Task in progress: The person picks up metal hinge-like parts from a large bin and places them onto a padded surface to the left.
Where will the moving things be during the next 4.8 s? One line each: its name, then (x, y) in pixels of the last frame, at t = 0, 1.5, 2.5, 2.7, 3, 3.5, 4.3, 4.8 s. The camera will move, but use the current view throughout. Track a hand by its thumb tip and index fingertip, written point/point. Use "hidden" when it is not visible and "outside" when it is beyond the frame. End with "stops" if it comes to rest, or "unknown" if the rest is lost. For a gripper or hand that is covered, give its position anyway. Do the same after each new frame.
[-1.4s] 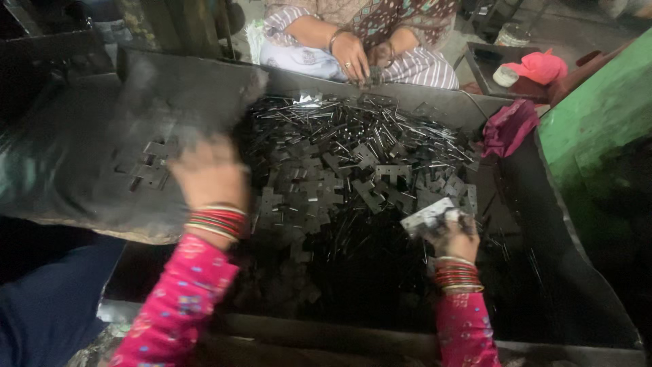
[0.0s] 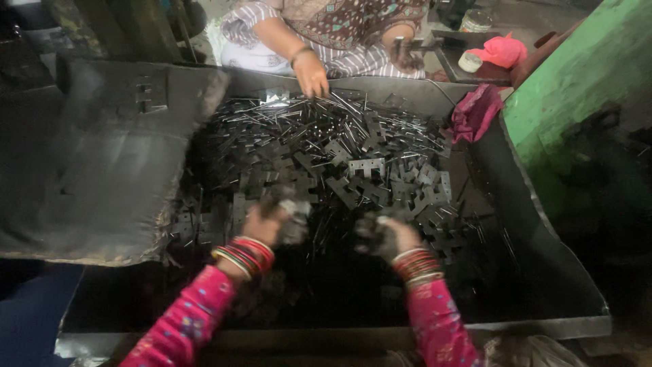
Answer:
notched metal hinge leaf: (369, 232) (94, 179) hidden hidden hidden hidden hidden hidden
notched metal hinge leaf: (291, 216) (71, 181) hidden hidden hidden hidden hidden hidden
notched metal hinge leaf: hidden (443, 212) (398, 219) (397, 220) (353, 230) (281, 206) (90, 178) (90, 178)
notched metal hinge leaf: hidden hidden hidden (311, 219) (322, 226) (273, 203) (70, 181) (70, 181)
notched metal hinge leaf: hidden hidden hidden hidden hidden hidden (388, 234) (411, 201)
left hand: (289, 206)/(279, 195) (280, 237)/(280, 234) (285, 236)/(288, 217) (292, 219)/(294, 207) (322, 244)/(321, 212) (280, 213)/(278, 196) (272, 227)/(271, 220) (279, 232)/(277, 229)
right hand: (383, 217)/(371, 218) (454, 206)/(444, 196) (411, 203)/(395, 201) (402, 207)/(394, 204) (360, 215)/(348, 216) (396, 244)/(420, 239) (404, 225)/(408, 216) (406, 207)/(401, 196)

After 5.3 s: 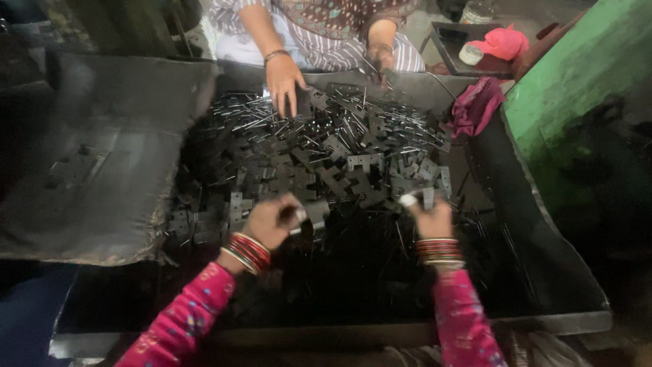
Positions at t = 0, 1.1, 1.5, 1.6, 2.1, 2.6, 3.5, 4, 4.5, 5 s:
notched metal hinge leaf: (421, 200) (86, 160) (59, 184) stops
notched metal hinge leaf: (312, 216) (68, 153) (33, 180) stops
notched metal hinge leaf: hidden hidden (438, 223) (431, 211) (399, 220) (357, 252) (347, 244) (129, 148) (121, 171) (121, 171)
notched metal hinge leaf: hidden hidden hidden hidden (306, 235) (303, 222) (330, 242) (114, 155) (103, 171) (103, 171)
left hand: (297, 218)/(298, 213) (63, 164)/(52, 150) (206, 166)/(199, 157) (265, 216)/(262, 217) (298, 238)/(301, 231) (302, 218)/(296, 212) (335, 256)/(333, 236) (144, 159)/(142, 156) (290, 231)/(290, 230) (280, 268)/(281, 264)
right hand: (408, 203)/(413, 194) (423, 250)/(441, 242) (434, 236)/(443, 233) (439, 225)/(442, 216) (388, 228)/(397, 225) (356, 262)/(353, 244) (351, 251)/(344, 244) (370, 298)/(376, 271) (396, 270)/(394, 251) (481, 237)/(464, 216)

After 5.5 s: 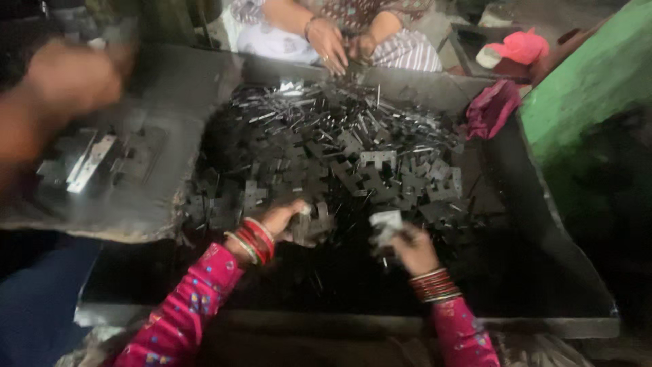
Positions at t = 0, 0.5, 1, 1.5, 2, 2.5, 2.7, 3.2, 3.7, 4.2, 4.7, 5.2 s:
notched metal hinge leaf: (385, 227) (405, 220) (356, 243) (282, 168) (156, 126) (146, 156) (146, 156) (146, 156) (146, 156) hidden hidden hidden
notched metal hinge leaf: (311, 224) (306, 204) (342, 241) (275, 165) (141, 121) (128, 154) (128, 154) (128, 154) (128, 154) hidden hidden hidden
notched metal hinge leaf: hidden hidden hidden hidden hidden (413, 273) (409, 274) (513, 222) (413, 237) (400, 241) (191, 133) (130, 149)
notched metal hinge leaf: hidden hidden hidden hidden hidden hidden hidden hidden (317, 215) (334, 222) (173, 137) (107, 150)
left hand: (301, 203)/(307, 205) (297, 198)/(299, 183) (345, 254)/(329, 227) (261, 198)/(260, 165) (164, 148)/(128, 116) (297, 258)/(297, 255) (301, 257)/(299, 253) (297, 257)/(300, 243) (302, 194)/(312, 196) (332, 227)/(333, 216) (192, 161)/(189, 145) (285, 211)/(283, 215)
right hand: (388, 235)/(382, 223) (383, 232)/(385, 225) (352, 240)/(341, 238) (448, 237)/(460, 231) (439, 264)/(446, 250) (436, 258)/(443, 239) (412, 264)/(420, 244) (535, 214)/(517, 207) (404, 248)/(418, 243) (415, 228)/(397, 226) (395, 269)/(403, 244) (413, 244)/(418, 232)

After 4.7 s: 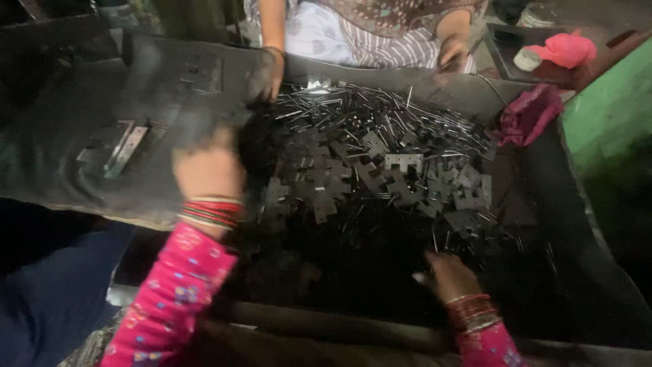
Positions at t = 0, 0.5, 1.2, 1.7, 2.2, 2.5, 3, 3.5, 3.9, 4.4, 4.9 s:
notched metal hinge leaf: (224, 127) (168, 140) (168, 140) (168, 140) hidden hidden hidden hidden hidden hidden hidden
notched metal hinge leaf: (208, 131) (148, 139) (148, 139) (148, 139) hidden hidden hidden hidden hidden hidden hidden
notched metal hinge leaf: hidden (432, 251) (428, 234) (469, 223) (364, 232) (226, 128) (175, 128) hidden hidden hidden hidden
notched metal hinge leaf: hidden hidden (337, 226) (331, 202) (352, 234) (211, 132) (155, 126) hidden hidden hidden hidden
notched metal hinge leaf: hidden hidden hidden hidden hidden hidden (472, 228) (493, 226) (427, 227) (414, 228) (386, 238)
notched metal hinge leaf: hidden hidden hidden hidden hidden hidden hidden hidden hidden (333, 223) (364, 240)
left hand: (223, 154)/(222, 138) (309, 209)/(306, 213) (334, 230)/(334, 207) (331, 201)/(332, 188) (354, 255)/(355, 231) (221, 154)/(218, 142) (303, 204)/(297, 207) (308, 267)/(309, 260) (307, 248)/(312, 243) (331, 222)/(331, 211) (361, 254)/(359, 230)
right hand: (415, 276)/(425, 251) (437, 253)/(442, 241) (419, 240)/(419, 230) (445, 238)/(447, 226) (376, 244)/(365, 235) (447, 240)/(465, 238) (475, 250)/(485, 240) (523, 222)/(490, 212) (413, 235)/(424, 238) (402, 236)/(405, 225) (385, 227)/(371, 228)

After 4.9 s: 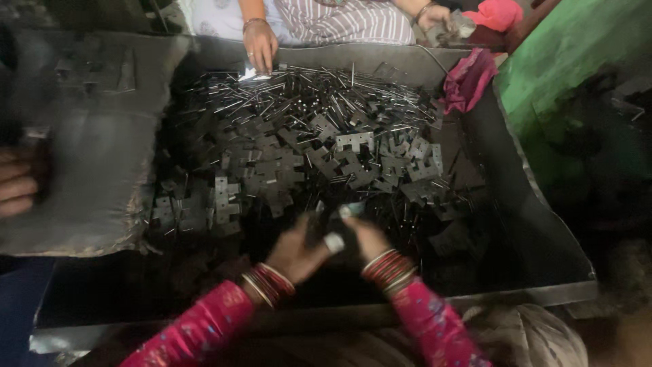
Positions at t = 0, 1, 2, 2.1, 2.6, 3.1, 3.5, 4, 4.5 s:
notched metal hinge leaf: (346, 222) (80, 160) (80, 160) (80, 160) (80, 160) (80, 160) (80, 160) (80, 160) hidden
notched metal hinge leaf: (324, 228) (57, 162) (57, 162) (57, 162) (57, 162) (57, 162) (57, 162) (57, 162) hidden
notched metal hinge leaf: hidden (395, 193) (402, 188) (394, 191) (336, 215) (391, 211) (328, 221) (188, 142) (99, 119)
notched metal hinge leaf: hidden hidden (283, 195) (291, 206) (294, 221) (295, 205) (312, 214) (173, 145) (75, 124)
left hand: (323, 243)/(318, 219) (221, 188)/(217, 190) (265, 202)/(272, 184) (275, 212)/(279, 194) (287, 221)/(283, 207) (283, 204)/(270, 189) (307, 234)/(305, 215) (183, 162)/(185, 147) (125, 141)/(108, 117)
right hand: (344, 212)/(331, 215) (399, 203)/(412, 194) (403, 199)/(398, 170) (384, 200)/(386, 172) (346, 219)/(335, 208) (399, 191)/(389, 191) (329, 226)/(337, 218) (392, 211)/(397, 204) (394, 206)/(395, 198)

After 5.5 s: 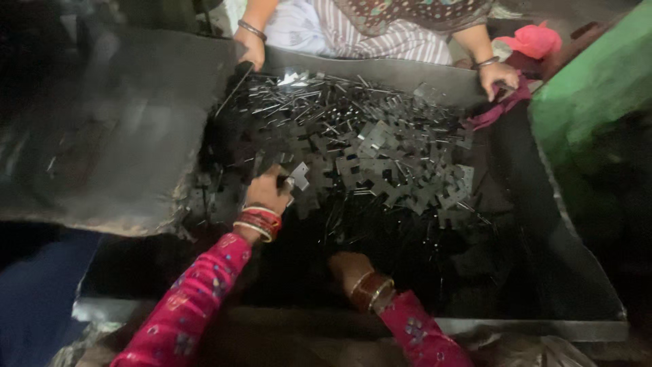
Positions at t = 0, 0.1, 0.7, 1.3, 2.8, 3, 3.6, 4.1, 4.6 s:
notched metal hinge leaf: hidden hidden (354, 230) (191, 123) hidden hidden hidden hidden hidden
notched metal hinge leaf: (296, 178) (299, 178) (343, 233) (175, 126) hidden hidden hidden hidden hidden
notched metal hinge leaf: hidden hidden hidden (396, 189) (368, 200) (410, 212) (216, 123) (109, 152) hidden
notched metal hinge leaf: hidden hidden hidden hidden (292, 170) (285, 164) (201, 129) (87, 154) hidden
notched metal hinge leaf: hidden hidden hidden hidden hidden hidden hidden (421, 187) (428, 199)
left hand: (291, 183)/(285, 175) (293, 177)/(283, 170) (350, 256)/(346, 233) (186, 157)/(179, 144) (273, 173)/(272, 153) (273, 179)/(281, 155) (206, 160)/(200, 150) (251, 181)/(246, 175) (285, 203)/(287, 197)
right hand: (331, 279)/(337, 273) (334, 273)/(337, 263) (364, 227)/(355, 225) (398, 193)/(404, 192) (355, 210)/(356, 204) (429, 193)/(408, 195) (395, 204)/(407, 202) (403, 208)/(414, 196) (448, 207)/(449, 200)

